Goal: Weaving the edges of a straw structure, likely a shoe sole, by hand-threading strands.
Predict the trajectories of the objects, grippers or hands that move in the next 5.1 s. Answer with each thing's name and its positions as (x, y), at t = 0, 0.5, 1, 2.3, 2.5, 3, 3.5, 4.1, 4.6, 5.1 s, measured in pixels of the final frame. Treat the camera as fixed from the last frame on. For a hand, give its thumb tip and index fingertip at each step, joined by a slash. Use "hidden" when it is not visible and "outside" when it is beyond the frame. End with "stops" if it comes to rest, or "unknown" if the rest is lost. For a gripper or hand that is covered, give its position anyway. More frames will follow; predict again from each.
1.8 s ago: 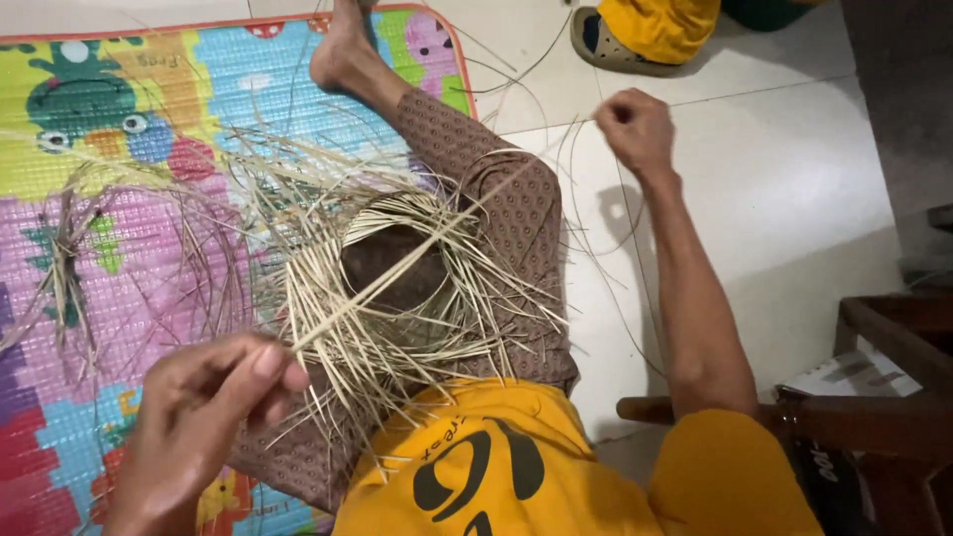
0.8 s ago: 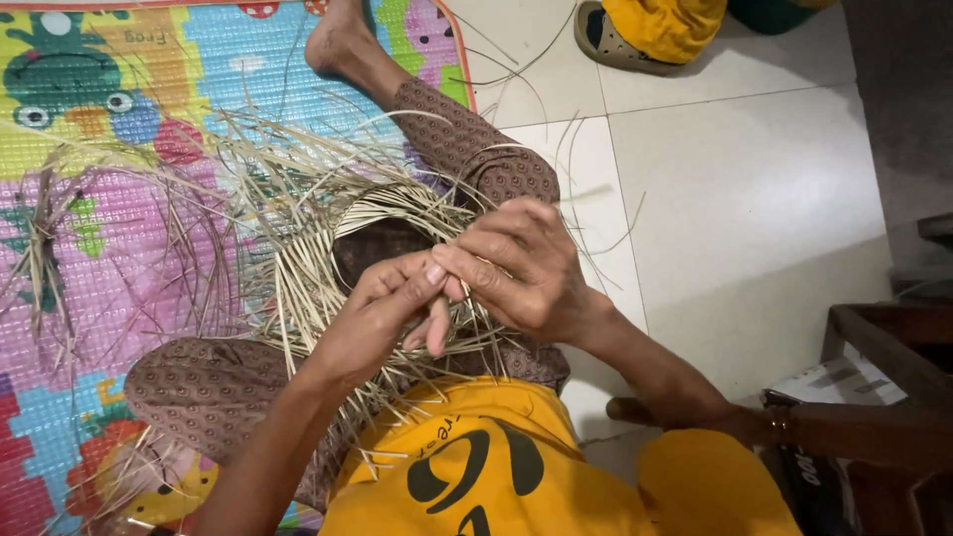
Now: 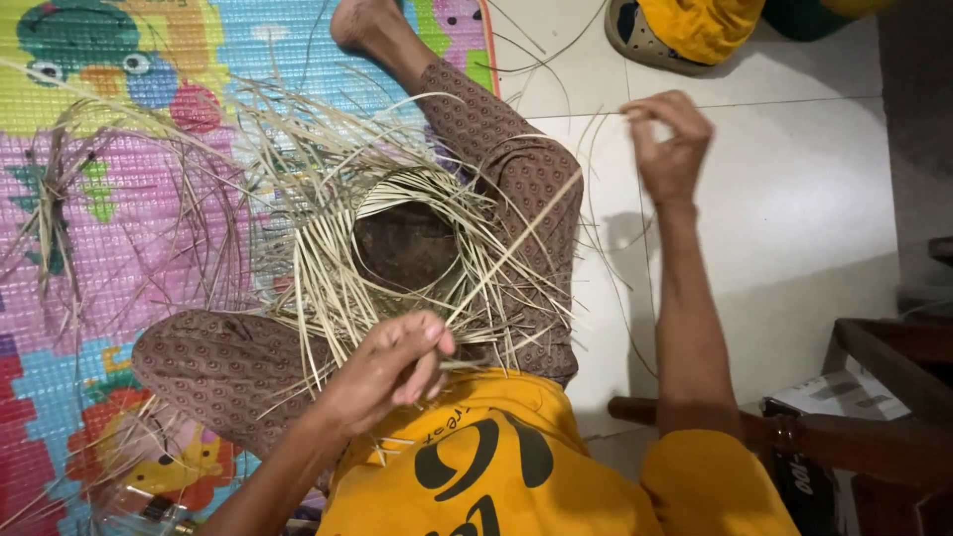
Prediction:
long straw strand: (514, 246) (449, 370) (498, 257) (484, 200) (482, 192) (495, 256) (484, 243) (393, 255) (487, 241) (461, 352)
left hand: (434, 326)/(449, 355) (339, 445)/(352, 472) (462, 299)/(478, 323) (245, 366)/(255, 395) (471, 283)/(491, 280) (475, 258)/(481, 242) (375, 305)/(381, 320) (379, 259)/(402, 278) (412, 336)/(425, 354) (334, 471)/(340, 486)
right hand: (638, 112)/(626, 112) (806, 136)/(801, 140) (535, 282)/(530, 266) (748, 162)/(736, 162) (620, 185)/(607, 195) (512, 266)/(497, 256) (699, 150)/(683, 143) (400, 244)/(391, 229) (578, 133)/(567, 132) (717, 118)/(713, 117)

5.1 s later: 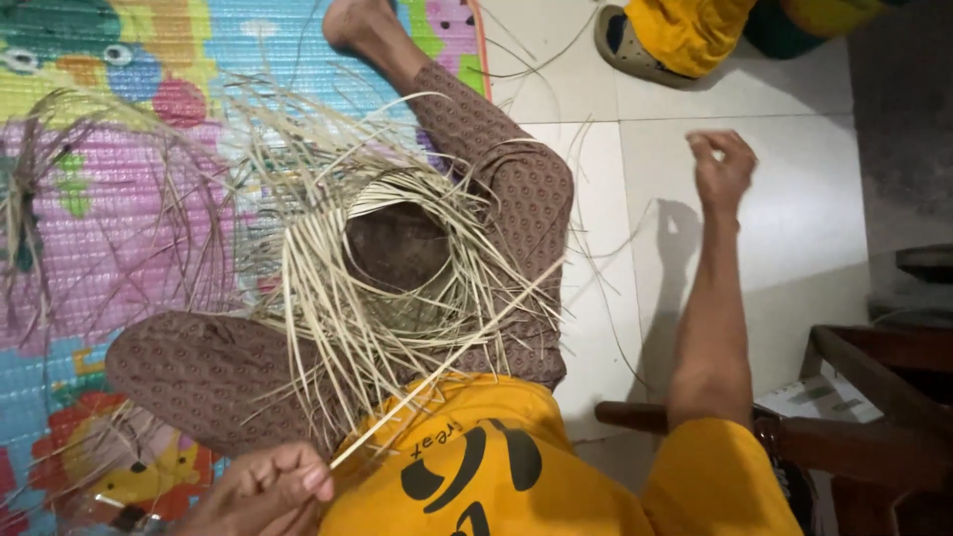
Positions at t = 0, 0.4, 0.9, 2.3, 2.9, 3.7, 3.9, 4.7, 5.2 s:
long straw strand: (447, 365) (429, 353) (423, 313) (434, 296) (511, 334) (383, 311) (362, 321) (379, 364) (337, 318)
left hand: (314, 488)/(320, 504) (366, 419)/(365, 446) (403, 315)/(401, 337) (367, 398)/(376, 389) (490, 330)/(501, 309) (365, 333)/(371, 318) (354, 348)/(362, 331) (252, 460)/(281, 447) (318, 349)/(323, 355)
right hand: (695, 140)/(691, 139) (644, 183)/(640, 188) (441, 309)/(428, 302) (597, 205)/(584, 211) (524, 334)/(508, 353) (512, 259)/(504, 261) (393, 319)/(371, 312) (674, 153)/(681, 157) (370, 317)/(354, 294)

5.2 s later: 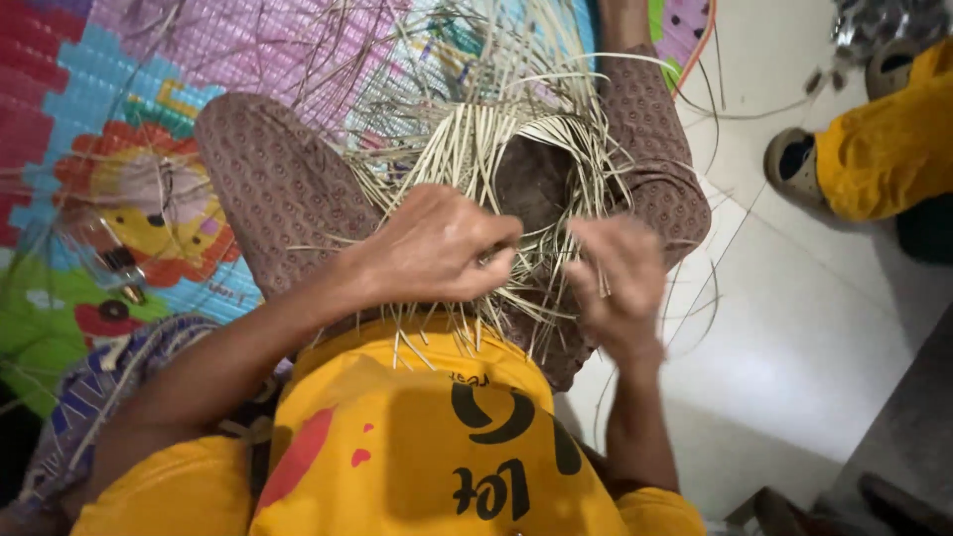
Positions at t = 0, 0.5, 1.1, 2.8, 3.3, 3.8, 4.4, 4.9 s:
long straw strand: (539, 232) (464, 206) (549, 241) hidden hidden (515, 313) (507, 254) (462, 138)
left hand: (502, 246)/(492, 250) (385, 131)/(369, 146) (506, 237)/(485, 228) unknown
right hand: (574, 257)/(572, 225) (540, 267)/(544, 275) (599, 254)/(591, 241) (763, 274)/(757, 272) (893, 398)/(937, 418) (599, 357)/(578, 343) (518, 269)/(514, 263) (561, 221)/(557, 221)

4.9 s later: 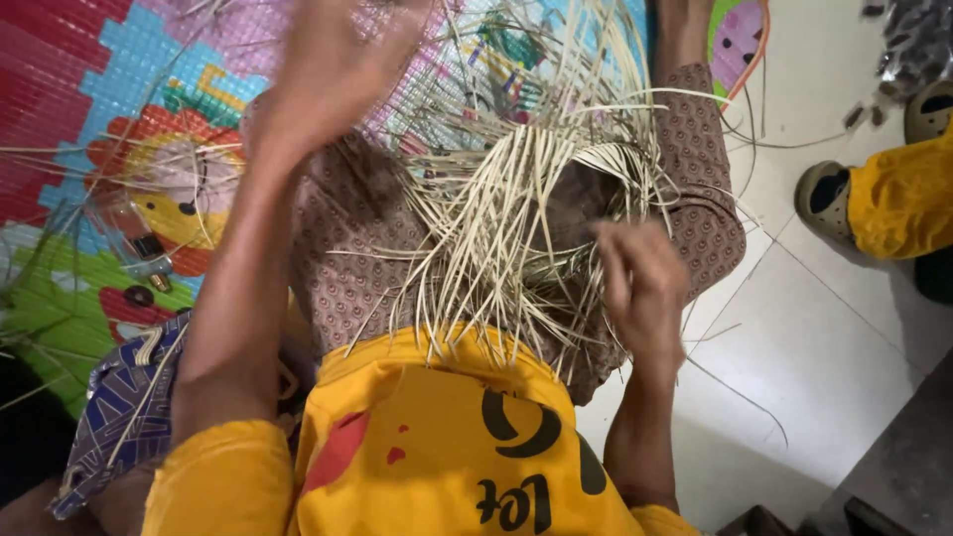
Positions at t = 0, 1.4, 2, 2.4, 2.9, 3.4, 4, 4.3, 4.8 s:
partly woven straw piece: (551, 211) (549, 190) (547, 193) (552, 199) (546, 197) (548, 197) (562, 204) (556, 206) (564, 195)
long straw strand: (514, 141) (540, 115) (483, 100) (464, 95) (553, 124) (561, 129) (608, 152) (597, 157) (601, 159)
left hand: (463, 43)/(461, 28) (489, 116)/(476, 111) (403, 66)/(385, 74) (360, 55)/(362, 56) (530, 108)/(519, 111) (544, 125)/(533, 129) (535, 126)/(521, 130) stops
right hand: (602, 235)/(596, 233) (576, 137)/(584, 132) (574, 139)/(583, 133) (577, 139)/(582, 135) (569, 146)/(576, 138) (580, 147)/(584, 141) (837, 268)/(855, 269) (656, 212)/(653, 197) (521, 226)/(521, 191)

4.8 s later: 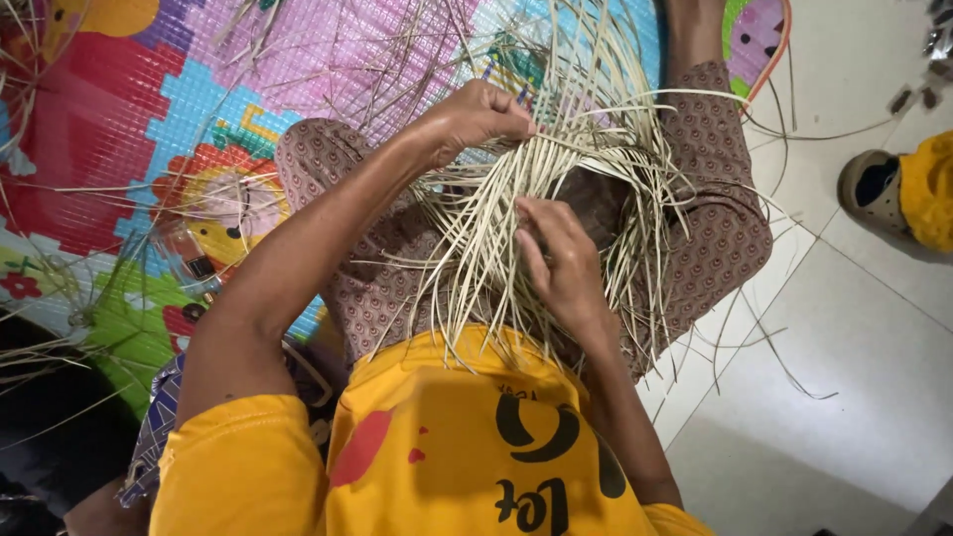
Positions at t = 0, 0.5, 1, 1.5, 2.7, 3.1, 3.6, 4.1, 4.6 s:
partly woven straw piece: (569, 197) (559, 206) (560, 206) (558, 205) (541, 211) (556, 217) (567, 216) (549, 217) (553, 210)
left hand: (528, 135)/(517, 135) (525, 134)/(517, 130) (526, 136)/(509, 134) (528, 135)/(514, 133) (536, 143)/(526, 144) (538, 143)/(518, 139) (534, 153)/(519, 150) (535, 145)/(522, 146) (539, 129)/(531, 134)
right hand: (521, 230)/(518, 197) (467, 275)/(474, 235) (500, 277)/(492, 250) (501, 275)/(494, 256) (553, 151)/(552, 135) (575, 126)/(574, 125) (648, 141)/(654, 138) (559, 172)/(564, 159) (593, 168)/(590, 156)

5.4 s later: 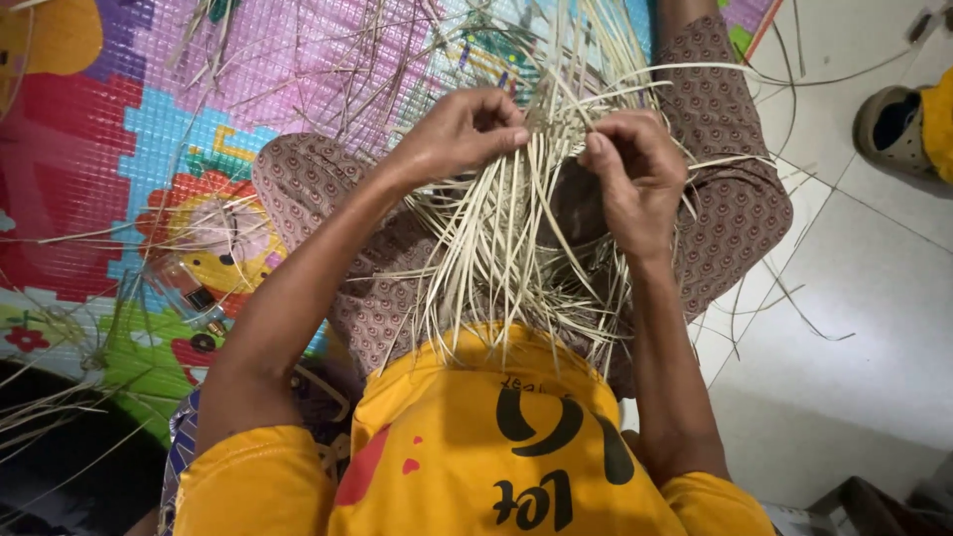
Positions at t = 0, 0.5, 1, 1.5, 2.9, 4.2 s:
right hand: (592, 133)/(594, 127) (611, 133)/(615, 122) (602, 147)/(611, 135) (627, 153)/(634, 143) (585, 149)/(584, 137) (582, 137)/(586, 128)

